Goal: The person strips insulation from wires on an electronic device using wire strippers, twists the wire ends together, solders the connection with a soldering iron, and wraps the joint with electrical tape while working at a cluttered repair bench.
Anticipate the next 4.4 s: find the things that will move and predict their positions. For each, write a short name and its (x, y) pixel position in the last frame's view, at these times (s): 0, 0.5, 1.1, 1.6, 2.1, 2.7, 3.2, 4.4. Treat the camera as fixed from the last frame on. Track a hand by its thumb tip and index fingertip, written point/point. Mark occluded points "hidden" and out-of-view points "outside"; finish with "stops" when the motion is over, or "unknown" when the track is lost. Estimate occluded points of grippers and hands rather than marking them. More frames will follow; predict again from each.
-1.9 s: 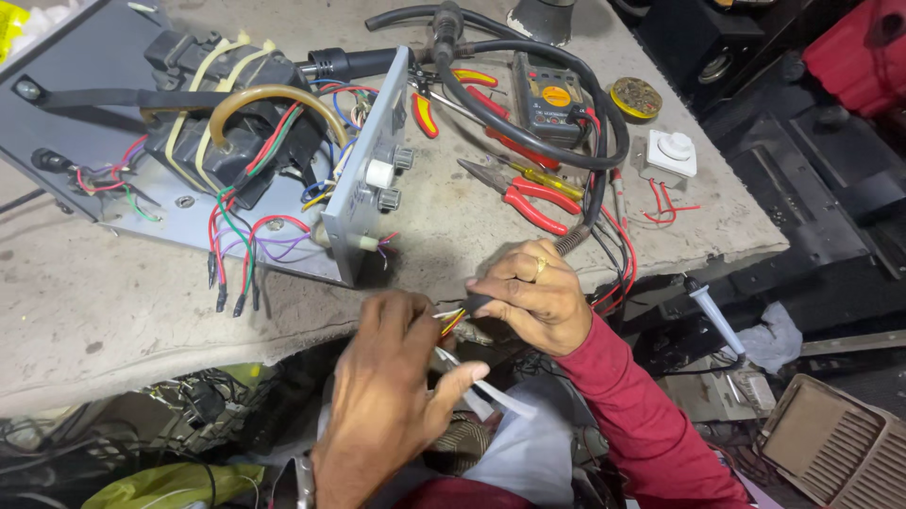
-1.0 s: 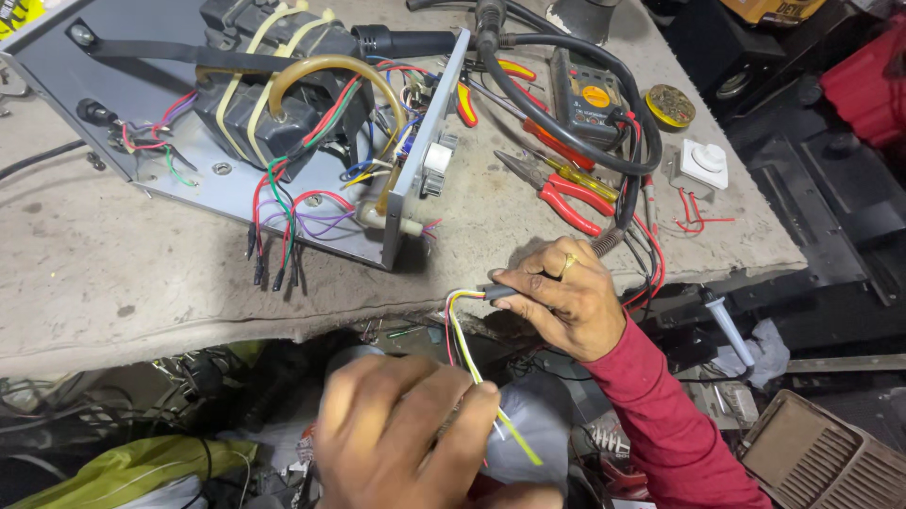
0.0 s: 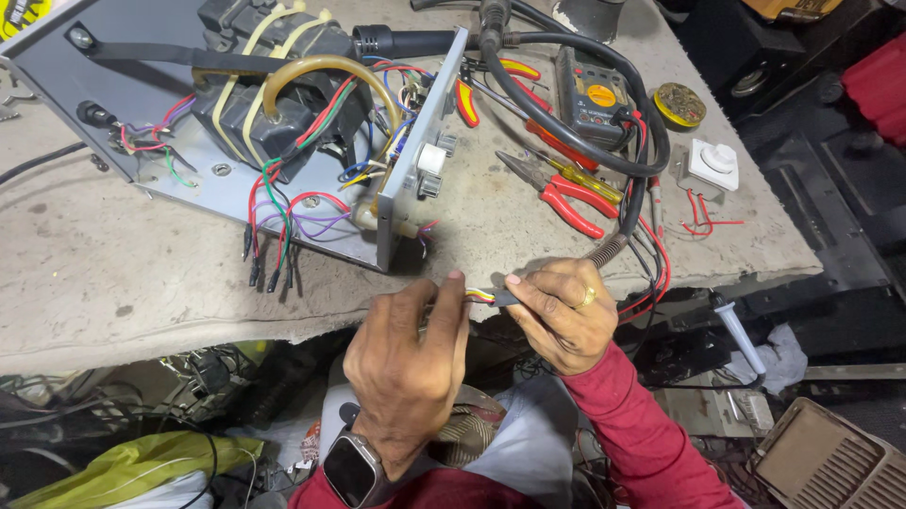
dark grey hose cable with spring guard: (505, 297) (507, 303) (510, 297) (528, 290) (531, 290) (527, 308) (523, 311) (538, 296)
red and yellow wire strippers: (480, 83) (480, 83) (480, 83) (480, 83) (532, 243) outside (585, 412) (532, 374)
yellow and red wire pieces: (478, 297) (486, 308) (499, 377) (489, 303) hidden hidden (477, 372) (495, 319)
white wire pieces: (478, 291) (467, 294) (469, 296) (476, 284) (484, 288) (492, 424) (481, 409) (487, 404)
left hand: (464, 314)/(460, 282) (462, 340)/(469, 299) (499, 336)/(485, 306) (488, 318)/(478, 303) (491, 326)/(488, 303) (483, 347)/(481, 325) (465, 355)/(476, 325) (473, 342)/(481, 319)
right hand: (503, 303)/(511, 277) (505, 305)/(510, 281) (507, 299)/(516, 275) (499, 124)/(492, 91) (491, 51)/(504, 30) (647, 502)/(639, 502) (607, 491)/(536, 422) (561, 426)/(491, 371)

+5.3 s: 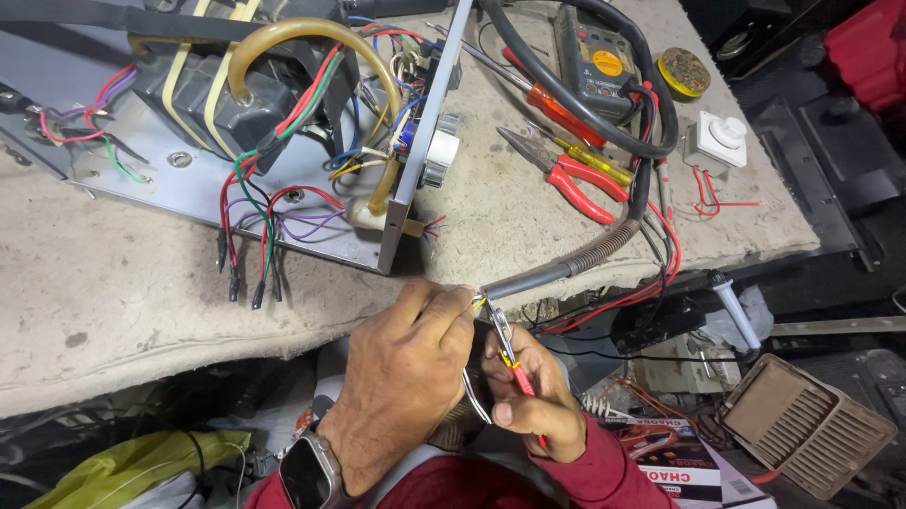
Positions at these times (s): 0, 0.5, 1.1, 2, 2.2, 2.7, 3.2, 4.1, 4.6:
dark grey hose cable with spring guard: (527, 280) (515, 281) (514, 276) (511, 268) (511, 268) (518, 260) stops
red and yellow wire strippers: (512, 362) (583, 425) (707, 438) (698, 291) (618, 179) (609, 312) (486, 346) (482, 332) (484, 328)
yellow and red wire pieces: (478, 304) (472, 343) (716, 193) (671, 161) stops
white wire pieces: (473, 396) (487, 380) (471, 354) (447, 317) (447, 317) (468, 336) (433, 304) (443, 291) (453, 285)
left hand: (462, 334)/(466, 304) (460, 351)/(462, 330) (755, 100)/(732, 94) (486, 410)/(505, 365) (514, 409)/(516, 371) (472, 324)/(464, 320) (427, 320)/(432, 288) (407, 335)/(422, 299) (407, 345)/(432, 287)
right hand: (507, 418)/(489, 356) outside/(524, 420) outside/(663, 397) (614, 334)/(676, 235) (563, 223)/(634, 119) (559, 365)/(580, 264) (505, 410)/(448, 352) (502, 387)/(441, 334) (508, 384)/(454, 340)

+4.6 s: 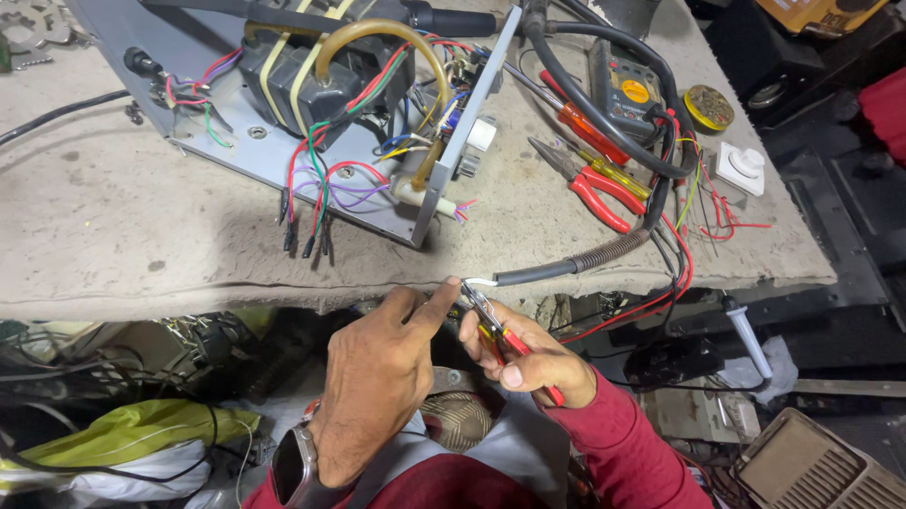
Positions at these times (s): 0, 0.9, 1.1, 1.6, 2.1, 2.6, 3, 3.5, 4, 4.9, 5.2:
dark grey hose cable with spring guard: (535, 273) (534, 278) (530, 306) (536, 345) (613, 377) (517, 335) (487, 334) (489, 317) (492, 314) (618, 297) (614, 294)
red and yellow wire strippers: (497, 329) (528, 393) (578, 196) (515, 170) stops
white wire pieces: (473, 281) (457, 295) (465, 339) (460, 405) (532, 441) (431, 363) (454, 326) (464, 318) (470, 316) (473, 304) (473, 295)
left hand: (423, 335)/(453, 283) (415, 349)/(440, 300) (445, 376)/(454, 339) (426, 452)/(436, 426) (471, 476)/(493, 467) (447, 402)/(450, 358) (457, 336)/(453, 310) (431, 344)/(445, 324) (440, 339)/(453, 322) (433, 325)/(447, 303) (450, 309)/(453, 290)
right hand: (515, 381)/(467, 339) (527, 452)/(517, 349) (537, 235)/(590, 143) (553, 359)/(564, 297) (633, 381)/(658, 324) (544, 355)/(561, 318) (512, 351)/(500, 315) (501, 334)/(495, 299) (496, 343)/(499, 298) (482, 323)/(488, 299) (483, 306)/(487, 295)

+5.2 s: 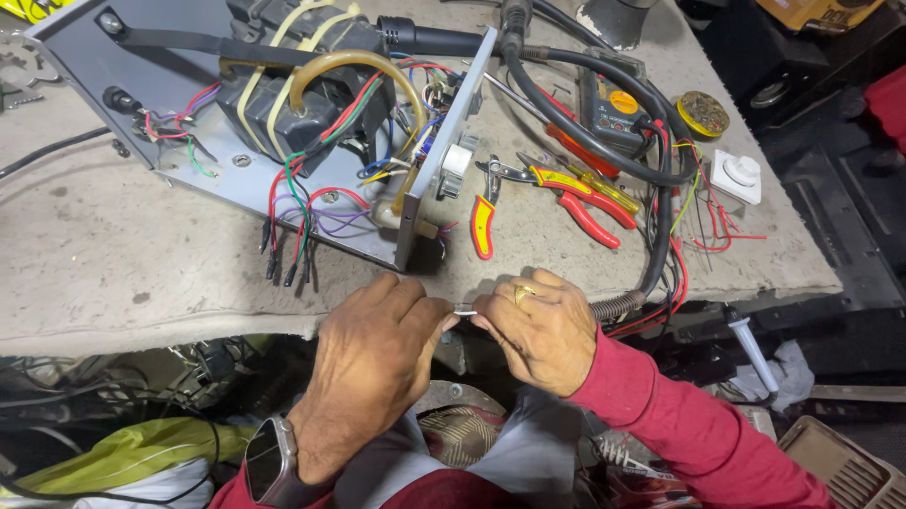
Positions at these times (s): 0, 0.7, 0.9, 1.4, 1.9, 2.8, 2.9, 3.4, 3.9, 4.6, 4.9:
dark grey hose cable with spring guard: (609, 308) (611, 303) (607, 299) (599, 295) (602, 298) (504, 321) stops
red and yellow wire strippers: (507, 184) (507, 184) (507, 184) (507, 184) (507, 184) (519, 178) (537, 186) (472, 403) (461, 400) stops
white wire pieces: (464, 312) (468, 307) (464, 304) (460, 289) (465, 295) (450, 314) (450, 315) (447, 329) stops
left hand: (442, 328)/(444, 309) (450, 320)/(451, 303) (443, 319)/(444, 304) (435, 305)/(433, 290) (437, 318)/(436, 287) (426, 342)/(426, 324) (428, 344)/(427, 326) (414, 364)/(421, 346) (423, 364)/(424, 338) (419, 369)/(417, 359) (420, 368)/(418, 354)
right hand: (477, 322)/(481, 311) (477, 324)/(485, 313) (470, 319)/(481, 309) (467, 301)/(487, 302) (470, 309)/(483, 304) (491, 244)/(552, 144) (515, 234)/(562, 132) (488, 475)/(440, 390) (478, 476)/(426, 395) (468, 466)/(420, 373) (482, 468)/(429, 380)

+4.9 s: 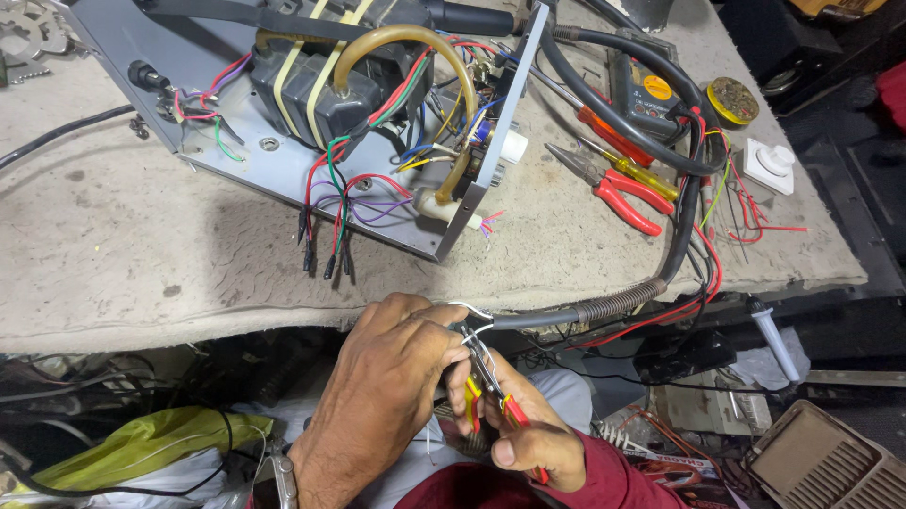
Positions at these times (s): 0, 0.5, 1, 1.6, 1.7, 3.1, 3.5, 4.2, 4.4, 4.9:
dark grey hose cable with spring guard: (538, 318) (529, 312) (524, 310) (527, 312) (526, 312) (522, 314) (511, 316) (549, 275) (552, 280) (579, 304)
red and yellow wire strippers: (490, 386) (486, 404) (485, 386) (475, 372) (474, 372) (514, 472) (510, 491) (572, 372) (567, 372) (641, 360)
white wire pieces: (471, 320) (449, 308) (454, 306) (458, 316) (457, 315) (727, 194) stops
left hand: (452, 360)/(452, 346) (431, 339)/(434, 319) (445, 333)/(441, 300) (448, 343)/(444, 316) (448, 344)/(443, 317) (472, 317)/(469, 322) (454, 321)/(466, 314) (506, 259)/(516, 248) (522, 262)/(531, 253) (550, 297)/(552, 288)
right hand: (515, 459)/(453, 370) (507, 474)/(452, 409) (504, 453)/(448, 381) (488, 435)/(434, 361) (492, 435)/(439, 362) outside/(482, 466) (512, 506)/(487, 469) (547, 415)/(540, 286) (546, 414)/(542, 288) (618, 404)/(616, 292)

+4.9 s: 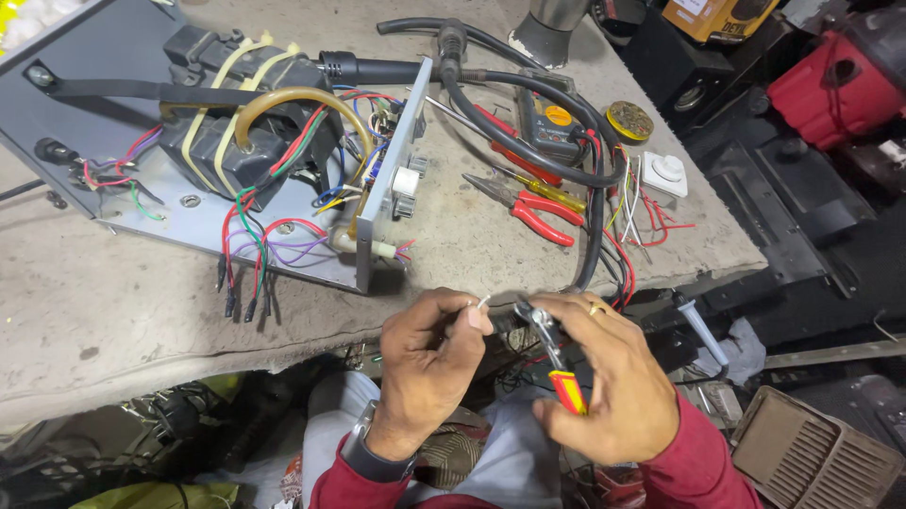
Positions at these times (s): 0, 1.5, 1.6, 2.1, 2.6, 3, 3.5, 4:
dark grey hose cable with spring guard: (507, 318) (485, 324) (496, 325) (501, 300) (496, 284) (492, 278) (491, 275) (502, 282)
red and yellow wire strippers: (558, 362) (753, 277) (822, 293) (545, 344) (533, 326) (534, 329) (538, 327) (536, 313)
left hand: (478, 315)/(480, 306) (468, 299)/(467, 296) (471, 301)/(470, 297) (476, 273)/(463, 255) (477, 272)/(455, 256) (468, 268)/(451, 258) (473, 266)/(459, 252) (488, 272)/(486, 257)
right hand: (550, 408)/(533, 302) (699, 257)/(709, 248) (811, 280)/(797, 248) (531, 386)/(531, 310) (521, 371)/(522, 300) (521, 377)/(517, 293) (523, 375)/(505, 288) (531, 350)/(523, 272)

